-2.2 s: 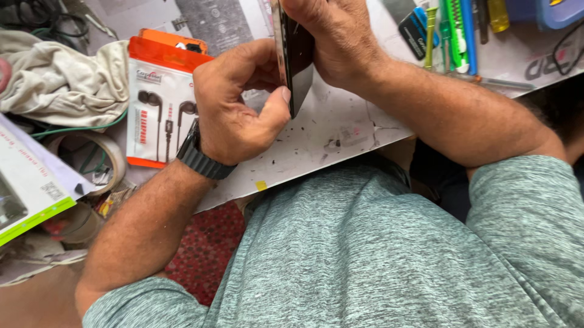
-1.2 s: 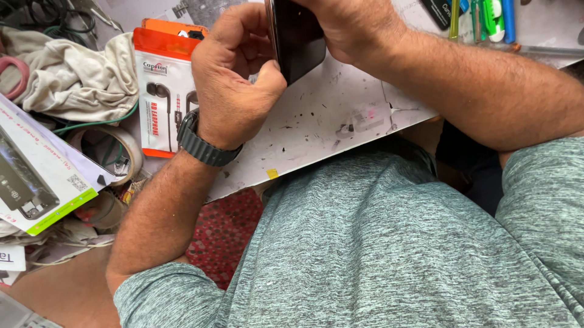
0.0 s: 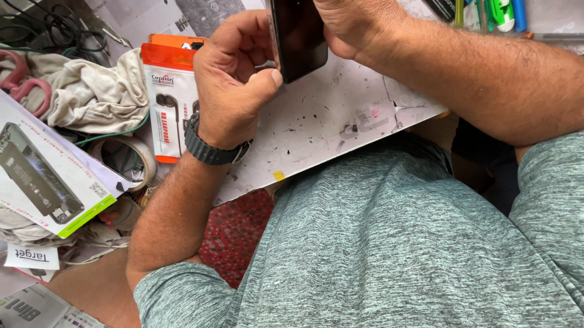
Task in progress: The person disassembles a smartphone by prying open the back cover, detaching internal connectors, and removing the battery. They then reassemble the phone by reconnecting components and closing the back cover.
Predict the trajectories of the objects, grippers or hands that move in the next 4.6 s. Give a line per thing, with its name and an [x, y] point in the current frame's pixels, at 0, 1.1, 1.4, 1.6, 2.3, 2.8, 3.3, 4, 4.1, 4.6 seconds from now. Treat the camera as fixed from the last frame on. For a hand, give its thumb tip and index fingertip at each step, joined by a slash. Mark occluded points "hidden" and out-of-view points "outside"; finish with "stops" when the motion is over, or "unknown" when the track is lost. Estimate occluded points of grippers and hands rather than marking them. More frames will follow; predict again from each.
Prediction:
smartphone body with black screen: [300, 30] [294, 40] [295, 34] [297, 32] [303, 28] [302, 27] [304, 22] [283, 29] [274, 37] [272, 80]
gold phone frame: [275, 32] [270, 40] [270, 36] [271, 34] [274, 30] [273, 29] [291, 29] [298, 45] [290, 58] [266, 50]
left hand: [278, 70]/[277, 30] [274, 68]/[278, 27] [272, 75]/[274, 31] [273, 75]/[275, 26] [276, 66]/[273, 25] [268, 70]/[264, 19] [272, 80]/[259, 16] [291, 116]/[253, 28] [270, 103]/[219, 36] [213, 88]/[195, 48]

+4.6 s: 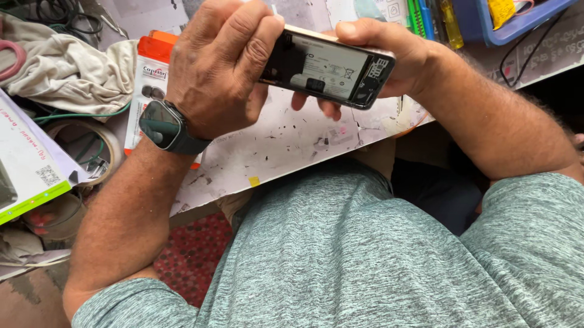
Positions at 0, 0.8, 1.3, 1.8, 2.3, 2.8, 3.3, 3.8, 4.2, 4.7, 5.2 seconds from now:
smartphone body with black screen: [318, 64] [290, 80] [288, 89] [289, 98] [288, 95] [289, 93] [294, 87] [302, 87] stops
gold phone frame: [321, 38] [289, 75] [288, 87] [288, 102] [287, 102] [286, 100] [292, 95] [298, 94] [305, 95] [301, 94] [302, 91]
left hand: [252, 66]/[272, 16] [232, 40]/[221, 12] [244, 48]/[226, 22] [257, 81]/[225, 49] [255, 84]/[227, 57] [244, 76]/[218, 67] [251, 77]/[234, 65] [260, 69]/[245, 65] [255, 66]/[251, 67] [278, 76]/[278, 67] [284, 72]/[284, 62]
right hand: [343, 24]/[286, 69] [316, 104]/[268, 49] [310, 116]/[265, 56] [308, 130]/[263, 66] [309, 129]/[266, 68] [311, 119]/[271, 70] [310, 111]/[272, 71] [310, 104]/[272, 62] [298, 79]/[270, 53] [285, 62]/[259, 49] [284, 60]/[258, 51]

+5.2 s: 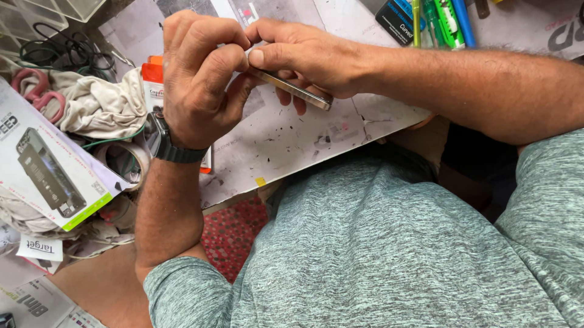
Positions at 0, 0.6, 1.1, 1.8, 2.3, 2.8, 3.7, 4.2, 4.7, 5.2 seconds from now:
smartphone body with black screen: [283, 80] [276, 74] [274, 70] [272, 75] [272, 73] [279, 72] [282, 73] [276, 69] [281, 73] [285, 72]
gold phone frame: [283, 85] [264, 66] [265, 70] [271, 79] [269, 78] [277, 77] [283, 79] [277, 74] [281, 79] [286, 77]
left hand: [258, 69]/[245, 62] [242, 60]/[197, 30] [238, 61]/[196, 41] [231, 66]/[204, 55] [233, 69]/[219, 61] [241, 65]/[233, 54] [247, 69]/[234, 58] [249, 68]/[233, 58] [249, 68]/[234, 63] [257, 62]/[245, 61]
right hand: [254, 58]/[239, 51] [271, 77]/[236, 33] [271, 78]/[236, 38] [270, 76]/[236, 42] [269, 76]/[236, 45] [260, 55]/[235, 35] [270, 72]/[236, 38] [273, 73]/[236, 36] [275, 73]/[239, 38] [270, 65]/[239, 40]

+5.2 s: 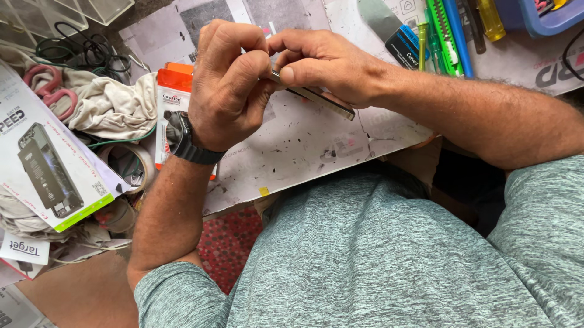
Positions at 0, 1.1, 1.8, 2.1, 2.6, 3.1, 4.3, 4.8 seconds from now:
smartphone body with black screen: [301, 87] [295, 82] [296, 101] [289, 100] [287, 88] [284, 85] [300, 75] [300, 75]
gold phone frame: [301, 91] [293, 87] [291, 104] [283, 103] [275, 92] [266, 90] [276, 79] [278, 80]
left hand: [276, 76]/[268, 72] [269, 74]/[229, 34] [268, 69]/[247, 53] [248, 67]/[247, 46] [254, 66]/[258, 40] [252, 56]/[258, 36] [264, 48]/outside [265, 46]/outside
right hand: [288, 79]/[259, 55] [294, 88]/[259, 25] [278, 97]/[244, 30] [277, 90]/[254, 39] [283, 57]/[278, 45] [279, 46]/[282, 38] [274, 8]/[277, 5] [272, 0]/[283, 6]

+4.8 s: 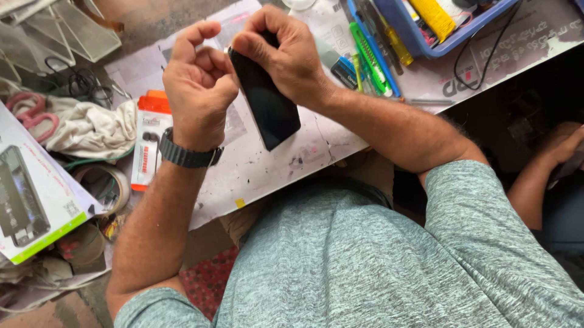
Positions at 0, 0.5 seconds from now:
left hand: [234, 73]/[215, 29] [240, 78]/[226, 59]
right hand: [237, 37]/[247, 42] [250, 47]/[255, 57]

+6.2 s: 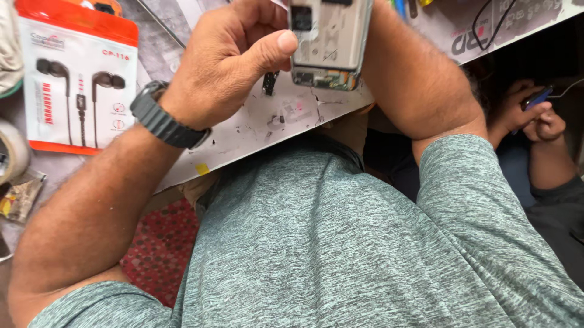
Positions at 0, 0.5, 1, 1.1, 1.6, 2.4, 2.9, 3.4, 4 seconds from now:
smartphone body with black screen: [330, 27] [256, 36] [154, 115] [165, 123] [251, 96] [274, 71] stops
small black speaker module: [270, 82] [264, 85] [258, 88] [258, 88] [266, 80] [279, 67] [275, 89] [275, 88] [271, 75]
left hand: [288, 40]/[293, 24] [233, 42]/[237, 34] [153, 147]/[150, 132] [167, 156]/[165, 141] [250, 119]/[249, 119] [271, 72]/[254, 84] [253, 83]/[250, 74] [274, 90]/[279, 86] [273, 82]/[272, 60]

